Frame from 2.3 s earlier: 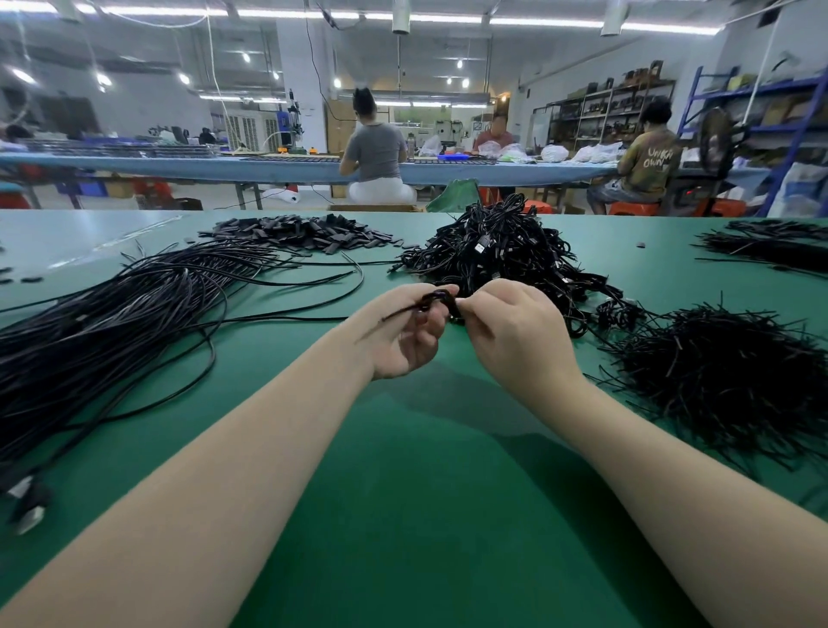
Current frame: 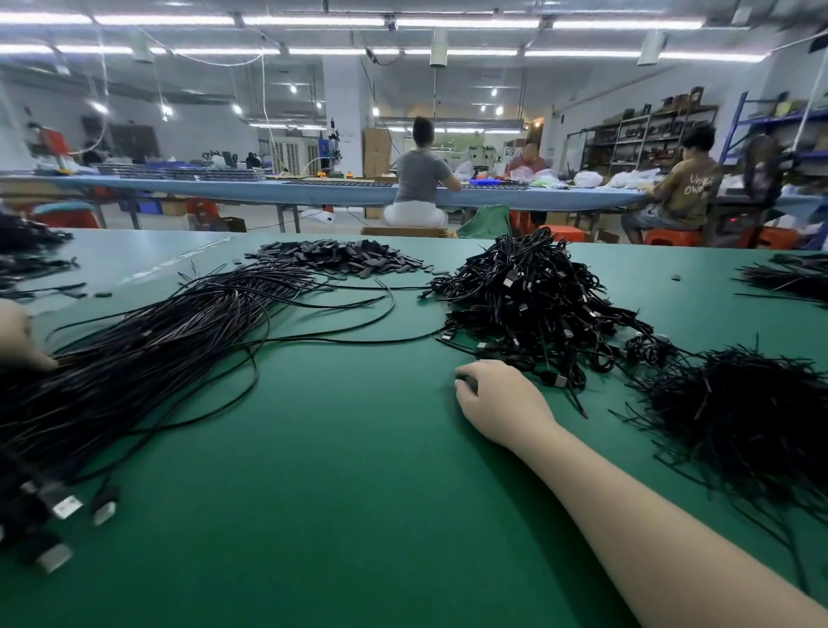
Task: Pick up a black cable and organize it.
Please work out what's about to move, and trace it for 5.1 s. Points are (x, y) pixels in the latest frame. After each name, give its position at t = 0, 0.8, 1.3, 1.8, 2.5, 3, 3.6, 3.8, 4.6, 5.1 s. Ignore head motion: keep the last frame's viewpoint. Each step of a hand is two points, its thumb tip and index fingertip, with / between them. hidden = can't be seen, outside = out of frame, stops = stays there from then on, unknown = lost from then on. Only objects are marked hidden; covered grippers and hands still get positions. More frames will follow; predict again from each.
black USB cable: hidden hidden (452, 170) (502, 325) (377, 372) (466, 370) (456, 336) (448, 308) (413, 251) (438, 265)
right hand: (459, 375)/(456, 375) (460, 373)/(453, 370) (502, 341)/(515, 316) (581, 329)/(564, 312) (400, 424)/(405, 391) (438, 294)/(430, 318) (452, 324)/(476, 363) (466, 281)/(452, 306) (435, 329)/(416, 351) (461, 280)/(439, 293)

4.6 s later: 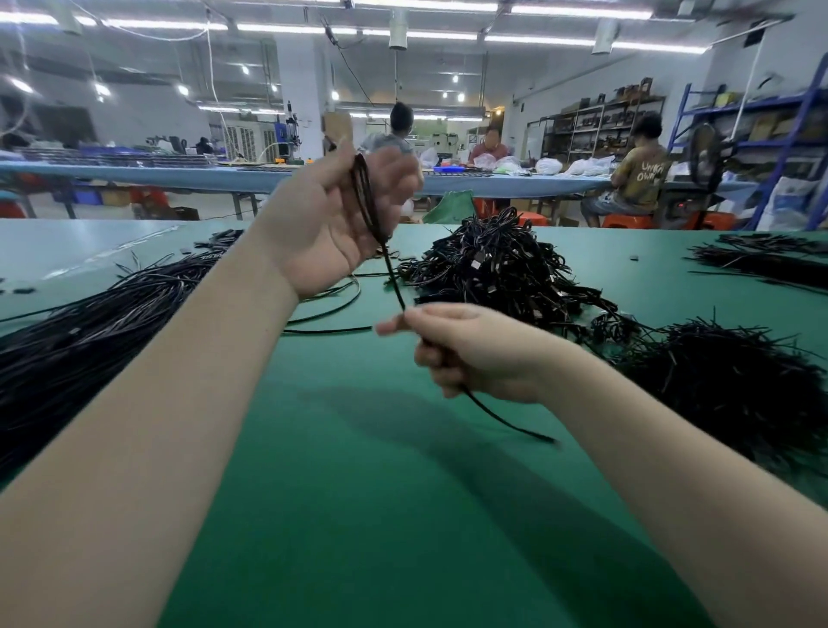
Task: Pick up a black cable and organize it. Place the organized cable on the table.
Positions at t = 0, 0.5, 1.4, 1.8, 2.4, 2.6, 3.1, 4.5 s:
black USB cable: (375, 227) (404, 243) (429, 296) (435, 294) (444, 346) (449, 348) (418, 310) (422, 346)
left hand: (359, 148)/(412, 156) (402, 194)/(442, 214) (430, 247)/(443, 263) (436, 259)/(453, 277) (441, 351)/(430, 329) (436, 357)/(422, 350) (416, 322)/(405, 344) (439, 338)/(428, 345)
right hand: (403, 311)/(382, 336) (428, 258)/(406, 272) (438, 286)/(421, 305) (423, 302)/(439, 325) (447, 351)/(471, 369) (444, 348)/(469, 362) (577, 370)/(598, 361) (440, 322)/(413, 293)

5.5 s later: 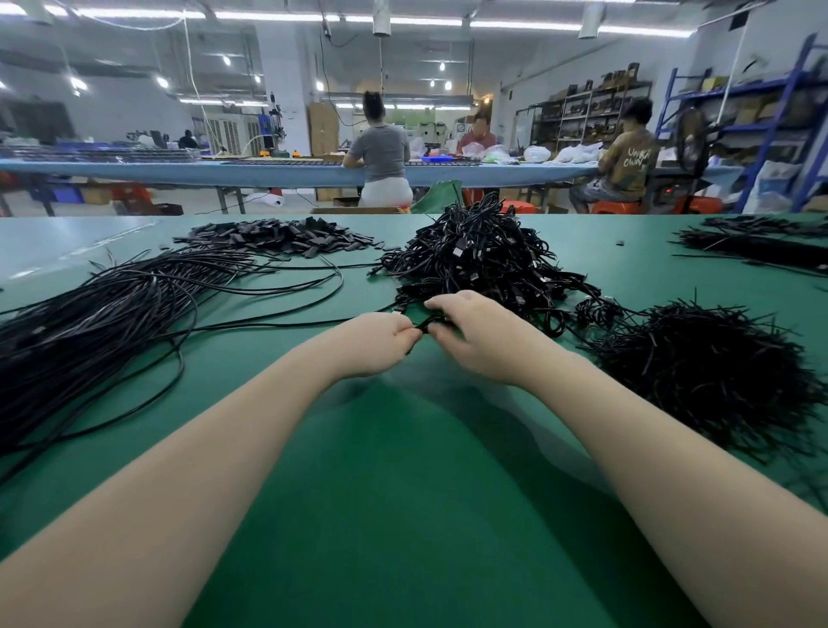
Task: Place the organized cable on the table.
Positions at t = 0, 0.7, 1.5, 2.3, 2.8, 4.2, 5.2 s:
black USB cable: (420, 324) (406, 306) (476, 349) (427, 302) (427, 302) (419, 313) (428, 280)
black twist tie: (428, 317) (414, 299) (471, 334) (429, 313) (423, 315) (426, 302) (438, 284)
left hand: (417, 327)/(402, 350) (413, 311)/(410, 333) (456, 346)/(434, 351) (417, 300)/(418, 307) (413, 299)/(419, 308) (417, 311)/(432, 285) (432, 296)/(437, 278)
right hand: (431, 319)/(424, 307) (425, 299)/(413, 295) (466, 327)/(474, 331) (427, 310)/(432, 318) (421, 315)/(424, 323) (435, 306)/(425, 307) (449, 287)/(436, 282)

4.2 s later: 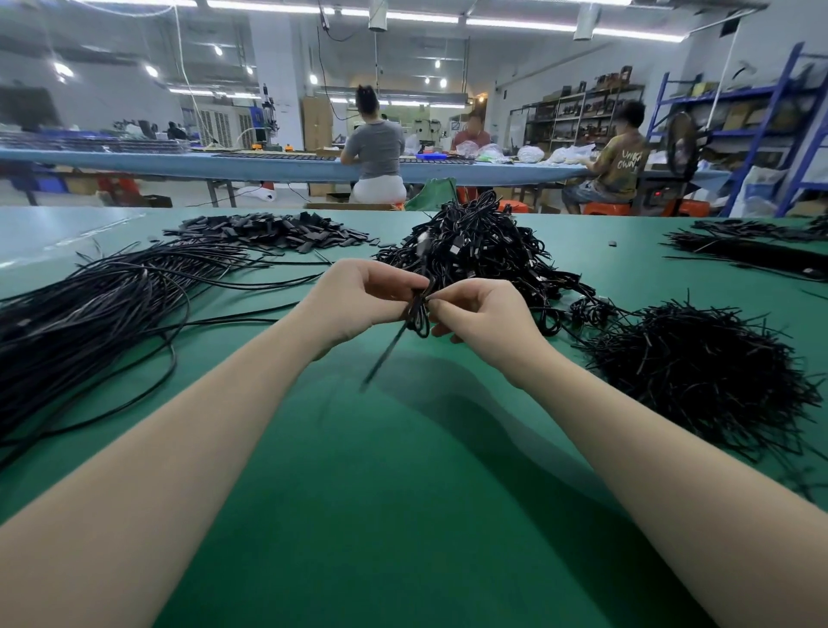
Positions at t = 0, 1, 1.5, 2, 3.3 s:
black USB cable: (418, 311) (427, 277) (412, 294) (425, 309) (385, 305)
black twist tie: (424, 299) (437, 281) (423, 284) (431, 293) hidden
left hand: (415, 309)/(431, 283) (431, 294)/(436, 275) (418, 283)/(436, 272) (426, 281)/(424, 286) (410, 298)/(400, 306)
right hand: (433, 303)/(424, 305) (448, 285)/(434, 280) (443, 290)/(435, 282) (442, 289)/(438, 293) (430, 302)/(417, 298)

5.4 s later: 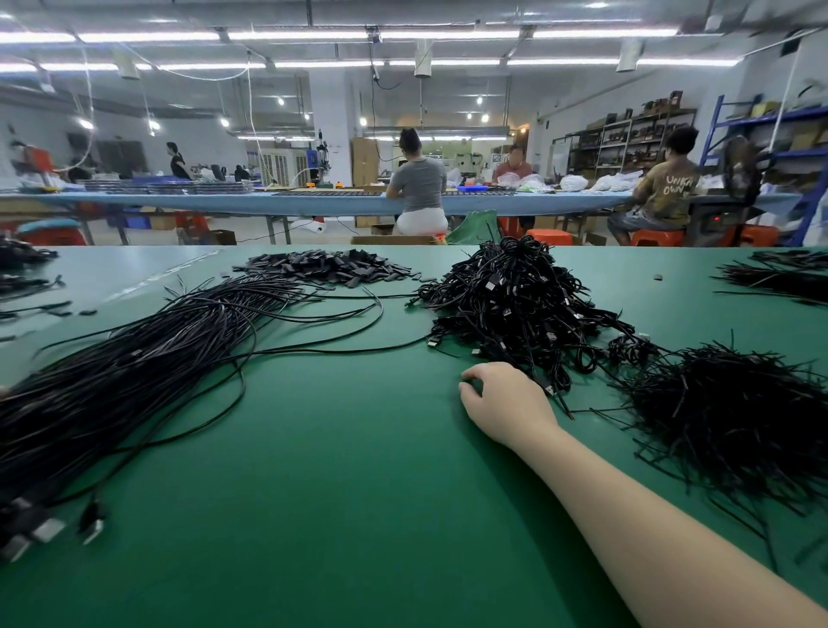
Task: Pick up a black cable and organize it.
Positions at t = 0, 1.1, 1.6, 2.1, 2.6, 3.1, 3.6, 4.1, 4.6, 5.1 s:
black USB cable: hidden (447, 294) (491, 329) (424, 351) (433, 341) (393, 325) (407, 321) (414, 299) (437, 350) (447, 345)
right hand: (464, 379)/(460, 374) (481, 327)/(516, 276) (531, 335)/(514, 326) (427, 350)/(416, 377) (465, 304)/(473, 343) (462, 297)/(488, 336) (475, 299)/(479, 339) (441, 347)/(432, 376) (450, 347)/(446, 351) (457, 344)/(445, 348)

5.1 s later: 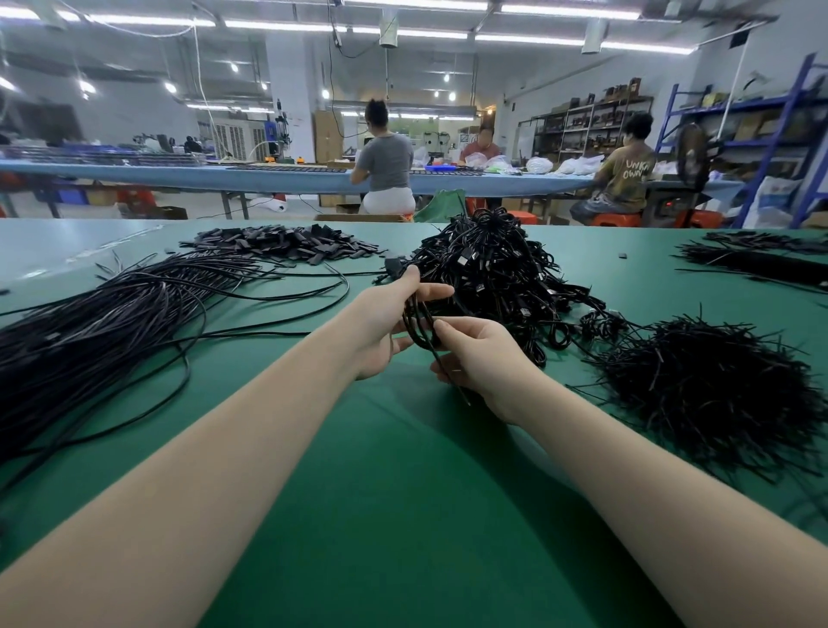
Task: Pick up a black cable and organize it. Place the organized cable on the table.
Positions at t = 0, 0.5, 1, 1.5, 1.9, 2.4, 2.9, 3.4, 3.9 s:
black USB cable: (420, 321) (423, 325) (448, 316) (445, 338) (407, 311) (403, 313) (414, 311) (427, 344) (461, 307)
black twist tie: hidden hidden hidden hidden (578, 386) (569, 379) (447, 324) (426, 343) hidden
left hand: (419, 269)/(454, 301) (420, 279)/(454, 310) (404, 291)/(403, 276) (409, 355)/(411, 352) (400, 320)/(385, 341) (401, 320)/(386, 348) (418, 318)/(402, 341) (430, 336)/(419, 338) (450, 316)/(441, 328)
right hand: (431, 320)/(418, 324) (396, 335)/(409, 337) (456, 326)/(469, 355) (435, 344)/(462, 356) (547, 344)/(558, 336) (575, 371)/(585, 376) (454, 309)/(449, 308) (431, 320)/(409, 330) (451, 313)/(466, 295)

